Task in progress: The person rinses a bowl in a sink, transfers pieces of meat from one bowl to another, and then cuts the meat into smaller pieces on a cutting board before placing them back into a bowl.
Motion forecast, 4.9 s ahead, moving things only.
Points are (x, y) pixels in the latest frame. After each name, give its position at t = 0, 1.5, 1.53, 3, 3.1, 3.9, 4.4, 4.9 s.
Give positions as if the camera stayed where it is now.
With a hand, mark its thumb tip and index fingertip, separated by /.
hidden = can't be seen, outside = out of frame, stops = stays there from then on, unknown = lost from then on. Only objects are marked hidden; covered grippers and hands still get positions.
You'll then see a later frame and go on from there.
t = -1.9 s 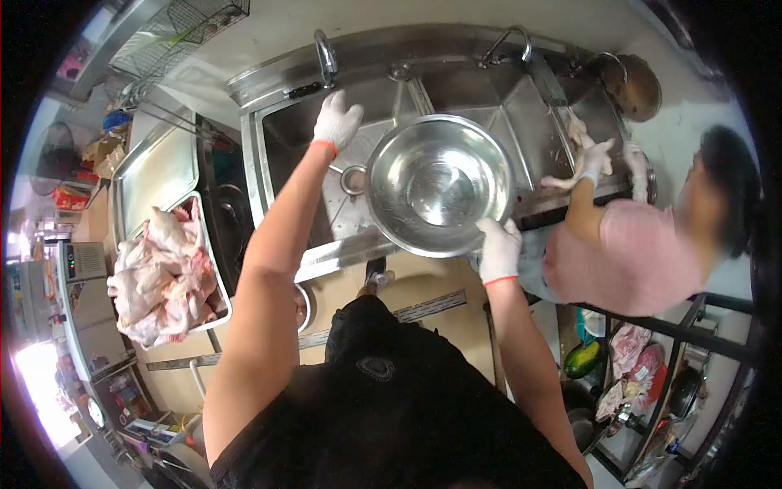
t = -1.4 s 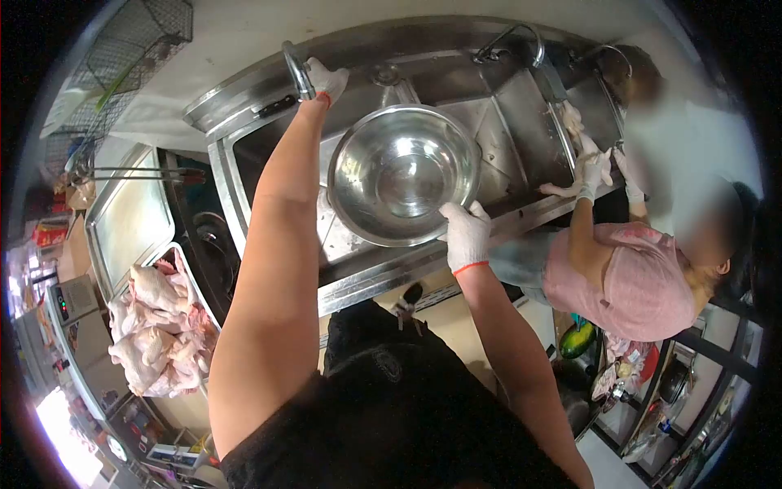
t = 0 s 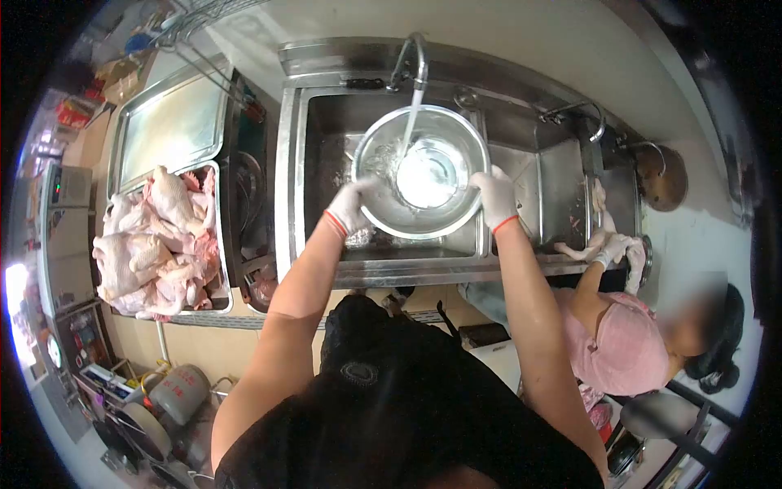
shiny steel mixing bowl: (422, 171) (342, 154) (341, 157) (287, 396) (289, 400) (284, 343) stops
round brown meat piece: hidden hidden hidden hidden hidden (260, 302) (262, 299) (285, 342)
curved chrome faucet: (413, 61) (388, 55) (386, 56) (357, 117) (357, 117) hidden hidden hidden
left hand: (377, 183)/(388, 181) (326, 209)/(309, 169) (325, 212)/(309, 173) (303, 417)/(298, 410) (303, 420)/(300, 414) (287, 360)/(288, 358) (286, 355)/(287, 356) (278, 344)/(281, 336)
right hand: (472, 179)/(469, 177) (418, 70)/(416, 73) (417, 67)/(414, 70) (297, 308)/(293, 296) (277, 342)/(271, 332) (261, 313)/(251, 296) (259, 302)/(254, 294) (266, 331)/(264, 322)

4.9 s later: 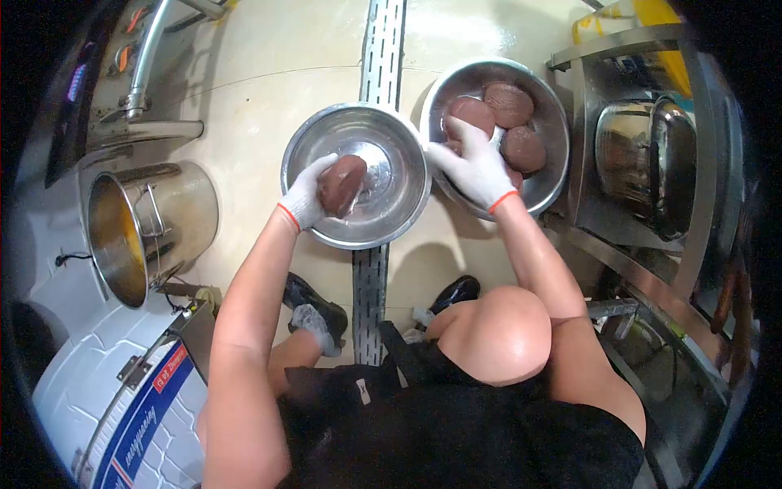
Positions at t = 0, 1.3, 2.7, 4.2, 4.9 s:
shiny steel mixing bowl: (357, 175) (352, 193) (352, 193) (402, 210) hidden
large steel basin: (495, 137) (486, 165) (485, 170) (478, 117) (289, 174)
round brown meat piece: (341, 185) (386, 190) (386, 190) hidden hidden
round brown meat piece: hidden (442, 192) (345, 169) hidden hidden
round brown meat piece: (513, 180) (513, 180) (480, 217) hidden hidden
round brown meat piece: (470, 117) (470, 117) (470, 117) (440, 95) (283, 191)
left hand: (331, 154)/(357, 165) (425, 197)/(420, 201) (321, 161)/(325, 168) (381, 198)/(388, 199) (230, 370)/(225, 347)
right hand: (427, 147)/(440, 132) (458, 191)/(459, 177) (472, 211)/(481, 200) (516, 206)/(506, 206) (368, 181)/(363, 181)

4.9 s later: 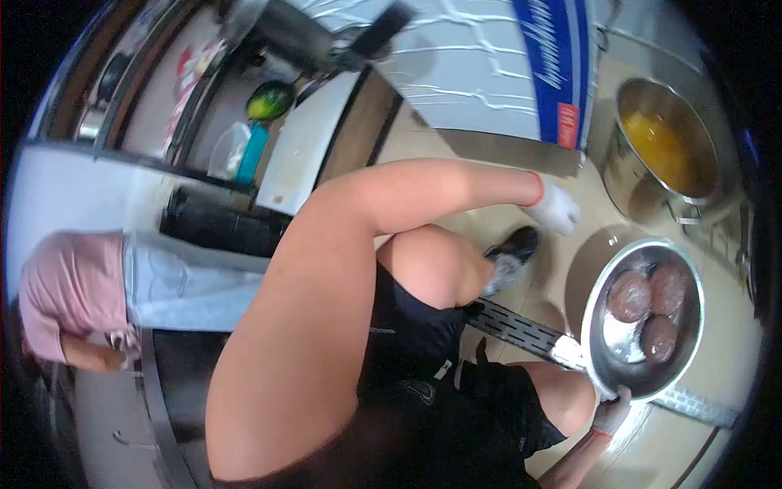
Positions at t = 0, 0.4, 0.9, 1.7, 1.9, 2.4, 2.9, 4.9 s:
large steel basin: (644, 320) (547, 268) (414, 199) (390, 168) (382, 168) stops
round brown meat piece: (629, 297) (522, 264) (399, 210) (381, 184) (381, 184) (381, 184) (381, 184) hidden
left hand: (569, 235)/(572, 221) (352, 172)/(348, 164) (304, 159)/(298, 154) (283, 146)/(282, 149) (265, 153)/(266, 158) (320, 272)/(322, 274) (255, 160)/(240, 151) unknown
right hand: (622, 387)/(621, 379) (572, 325)/(569, 326) (439, 212)/(438, 214) (394, 157)/(402, 160) (378, 156)/(385, 161) (308, 98)/(313, 94) (252, 143)/(256, 146) unknown

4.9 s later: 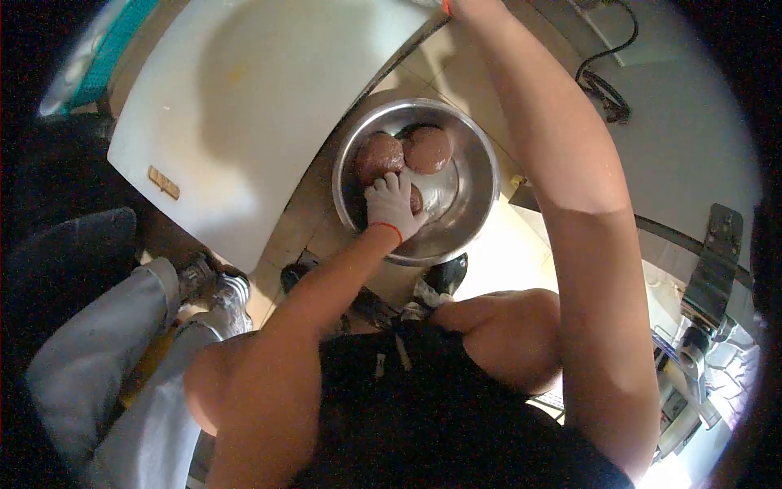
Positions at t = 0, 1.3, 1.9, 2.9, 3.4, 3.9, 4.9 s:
large steel basin: (417, 181) (402, 206) (348, 232) (442, 152) stops
round brown meat piece: hidden hidden hidden (390, 326) (381, 321) (371, 314) (278, 6)

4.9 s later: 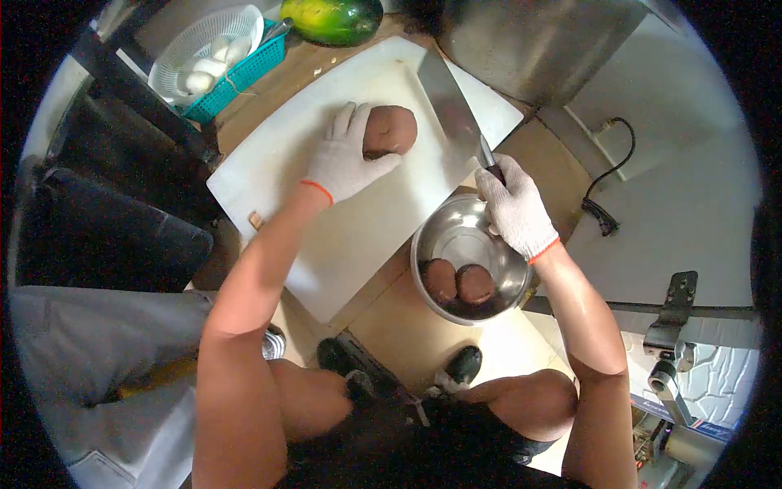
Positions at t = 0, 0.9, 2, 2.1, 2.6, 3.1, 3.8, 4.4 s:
cleaver with black handle: (457, 112) (446, 132) (373, 233) (383, 220) (471, 126) (415, 128) (390, 124) (473, 125)
left hand: (394, 158)/(364, 106) (407, 105)/(378, 87) (404, 91)/(375, 75) (390, 73)/(373, 61) (411, 150)/(394, 101) (384, 163)/(357, 122) (357, 156)/(354, 140) (388, 115)/(389, 95)
right hand: (481, 174)/(484, 174) (477, 166)/(463, 167) (427, 254)/(422, 268) (448, 249)/(440, 257) (498, 183)/(493, 169) (446, 176)/(449, 151) (428, 189)/(431, 158) (489, 191)/(483, 182)

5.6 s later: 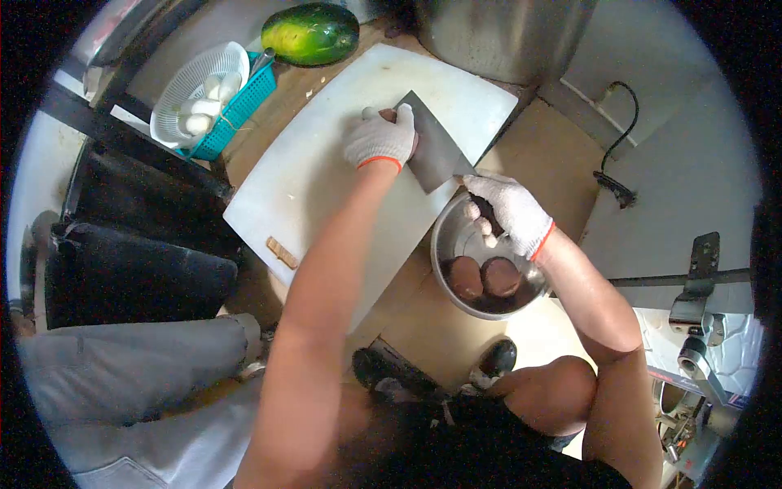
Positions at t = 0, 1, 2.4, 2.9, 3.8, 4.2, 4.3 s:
round brown meat piece: (397, 128) (389, 142) (386, 150) (393, 144) (520, 149) (511, 215) (504, 228)
cleaver with black handle: (437, 149) (395, 104) (373, 92) (465, 136) (541, 192) (533, 212) (540, 213)
left hand: (409, 108)/(368, 120) (392, 164)/(359, 126) (349, 142)/(331, 132) (430, 194)/(402, 128) (535, 166)/(512, 124) (507, 215)/(503, 197) (500, 215)/(499, 204)
right hand: (466, 178)/(462, 187) (438, 178)/(443, 154) (421, 157)/(421, 125) (500, 175)/(488, 177) (550, 227)/(534, 215) (539, 262)/(538, 250) (542, 262)/(544, 248)

